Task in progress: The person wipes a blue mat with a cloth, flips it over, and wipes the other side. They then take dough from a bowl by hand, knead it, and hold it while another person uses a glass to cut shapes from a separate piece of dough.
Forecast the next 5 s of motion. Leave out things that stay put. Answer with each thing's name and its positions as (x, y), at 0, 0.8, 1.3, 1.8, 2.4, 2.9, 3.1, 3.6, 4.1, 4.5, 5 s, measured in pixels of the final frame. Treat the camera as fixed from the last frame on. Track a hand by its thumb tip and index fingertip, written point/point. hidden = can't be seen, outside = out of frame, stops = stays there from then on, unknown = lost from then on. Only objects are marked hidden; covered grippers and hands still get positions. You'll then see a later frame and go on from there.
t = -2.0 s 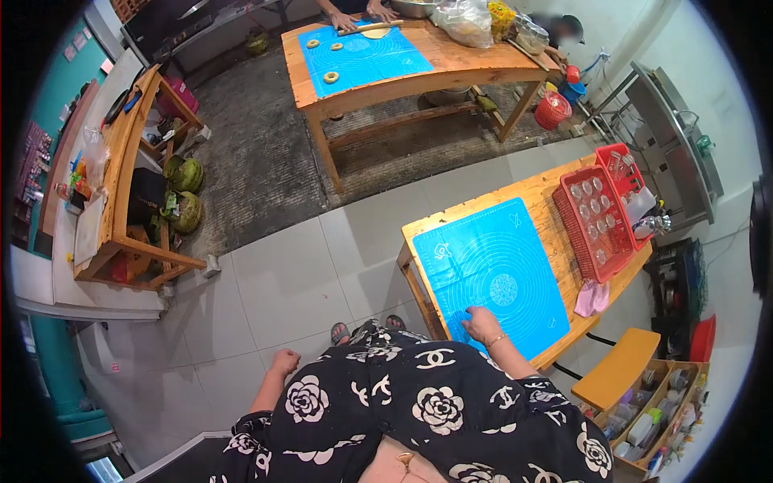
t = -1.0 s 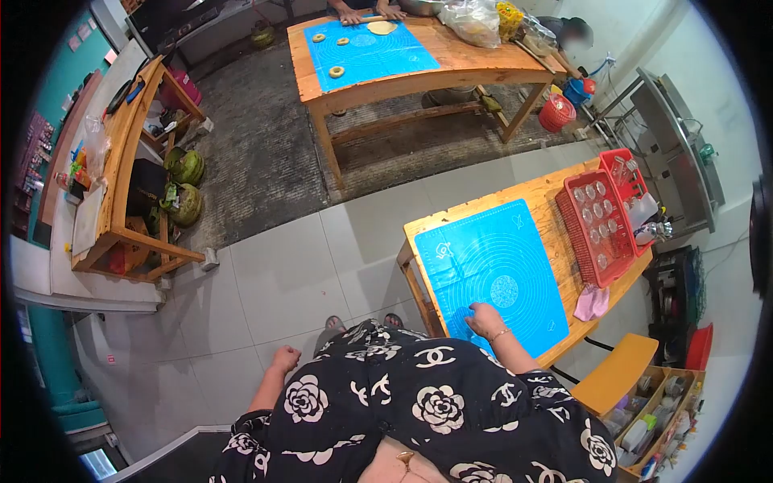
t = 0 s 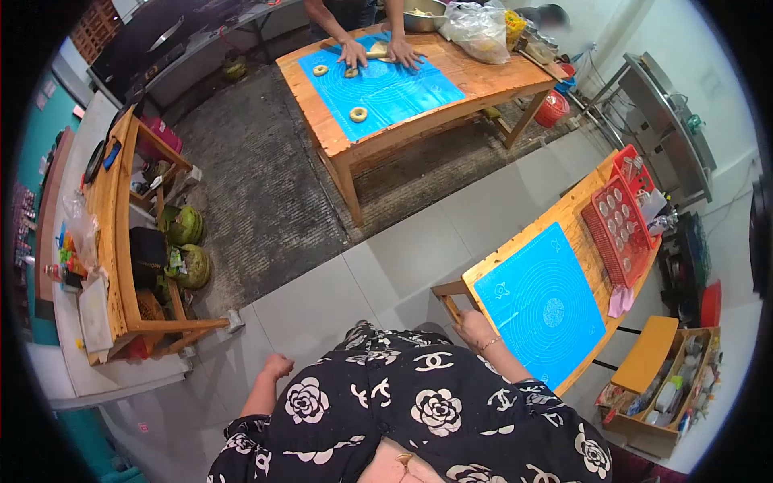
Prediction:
left hand: (293, 361)/(289, 368) (227, 354)/(203, 317) (204, 91)/(182, 61) (304, 92)/(303, 88) (349, 166)/(346, 164) (352, 177)/(348, 175) (336, 167)/(330, 167) (357, 165)/(346, 171) (413, 141)/(404, 148) (398, 128)/(389, 135) (406, 130)/(399, 138)
right hand: (455, 326)/(460, 317) (482, 295)/(485, 287) (468, 276)/(475, 269) (444, 249)/(450, 247) (464, 223)/(469, 219) (466, 192)/(470, 189) (453, 187)/(456, 185) (474, 176)/(476, 176) (506, 140)/(506, 138) (494, 142)/(494, 141) (481, 117)/(484, 121)

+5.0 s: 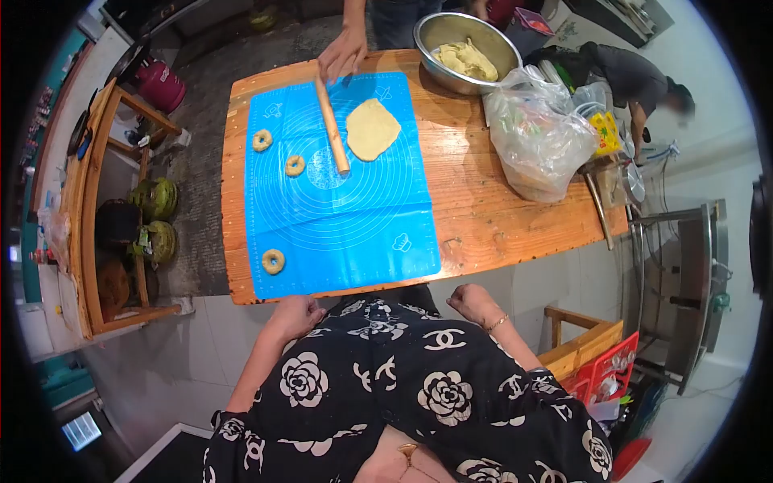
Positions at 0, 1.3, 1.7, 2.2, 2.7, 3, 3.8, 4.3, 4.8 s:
left hand: (323, 312)/(312, 315) (450, 65)/(435, 71) (450, 69)/(441, 66) (448, 72)/(440, 69) (452, 70)/(437, 64) (450, 71)/(432, 66) (453, 69)/(434, 64) (452, 73)/(430, 68) (464, 78)/(472, 44)
right hand: (448, 305)/(454, 302) (471, 74)/(469, 42) (470, 79)/(472, 46) (468, 73)/(470, 58) (472, 77)/(477, 69) (469, 78)/(473, 72) (461, 72)/(467, 69) (460, 80)/(466, 73) (462, 84)/(461, 68)

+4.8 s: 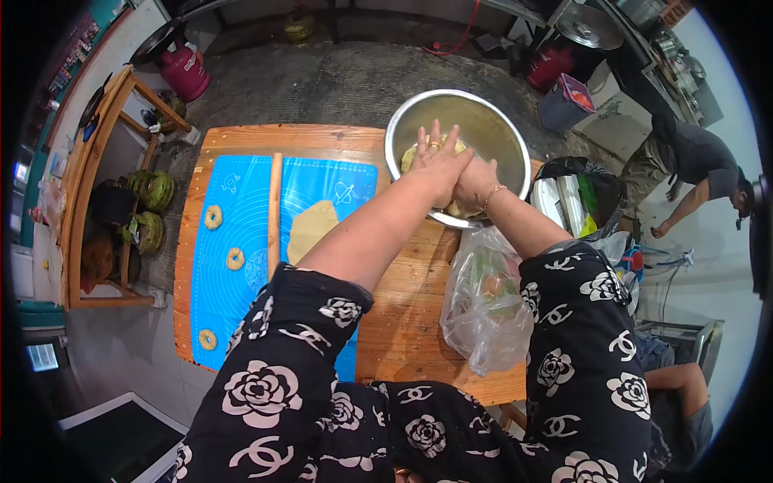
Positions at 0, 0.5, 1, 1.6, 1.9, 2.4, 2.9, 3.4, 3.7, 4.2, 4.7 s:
lump of yellow dough: (457, 179) (452, 180) (459, 183) (468, 177) (464, 187) (461, 191) (458, 187) (461, 194) (463, 196) (456, 182) (474, 191)
left hand: (441, 200)/(468, 149) (438, 196)/(446, 160) (443, 183)/(436, 162) (439, 186)/(437, 151) (435, 199)/(437, 146) (437, 185)/(432, 145) (438, 186)/(430, 150) (439, 182)/(432, 148) (437, 179)/(424, 148) (434, 175)/(423, 152) (437, 188)/(424, 155)
right hand: (444, 198)/(453, 170) (449, 203)/(456, 177) (462, 194)/(467, 181) (478, 189)/(479, 173) (450, 192)/(448, 165) (452, 184)/(455, 170) (464, 200)/(468, 186) (456, 191)/(454, 170) (455, 187)/(457, 173) (462, 190)/(464, 182) (450, 188)/(467, 162)

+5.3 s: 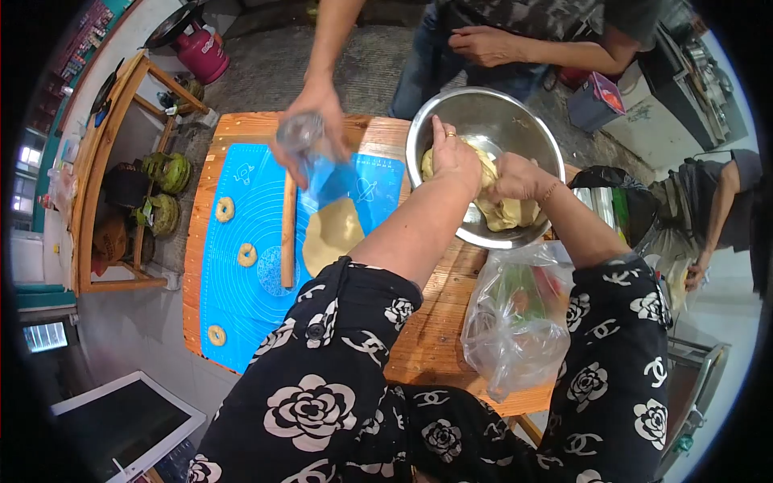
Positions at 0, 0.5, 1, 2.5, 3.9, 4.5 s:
lump of yellow dough: (501, 200) (503, 196) (510, 193) (507, 195) (518, 199) (567, 186)
left hand: (466, 181)/(454, 148) (467, 173)/(456, 148) (469, 166)/(461, 145) (471, 166)/(460, 139) (466, 172)/(457, 153) (470, 183)/(455, 150)
right hand: (490, 202)/(497, 187) (499, 205)/(503, 192) (518, 202)/(517, 192) (504, 199)/(496, 190) (517, 199)/(517, 181) (613, 157)/(604, 137)

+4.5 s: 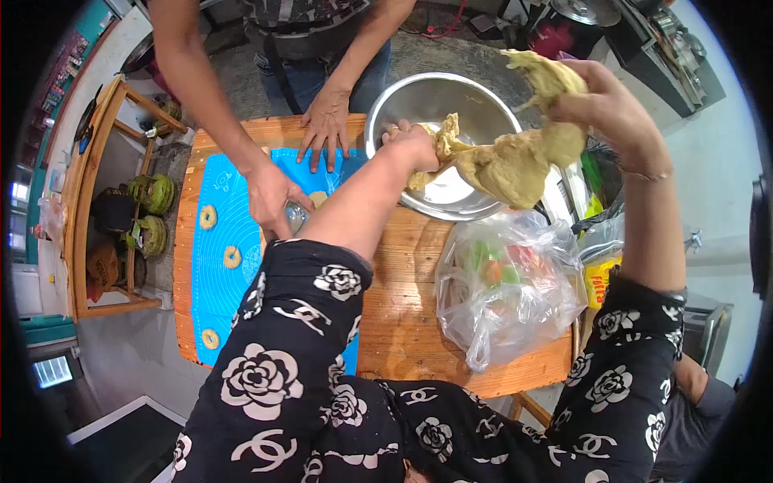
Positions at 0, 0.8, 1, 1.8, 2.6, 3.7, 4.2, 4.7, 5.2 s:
lump of yellow dough: (522, 151) (474, 167) (474, 164) (586, 144) (242, 398) (175, 443) (145, 439) (156, 471) outside
left hand: (433, 165)/(416, 136) (465, 156)/(462, 142) (445, 152)/(440, 128) (458, 133)/(479, 129) (192, 359)/(244, 359) (162, 440)/(174, 425) (153, 454)/(159, 435) (162, 481)/(154, 468) outside
right hand: (549, 106)/(541, 93) (462, 177)/(455, 112) (464, 158)/(463, 148) (668, 85)/(629, 25) (243, 411)/(220, 320) (179, 459)/(164, 437) (140, 439)/(143, 436) (151, 475)/(150, 468) outside

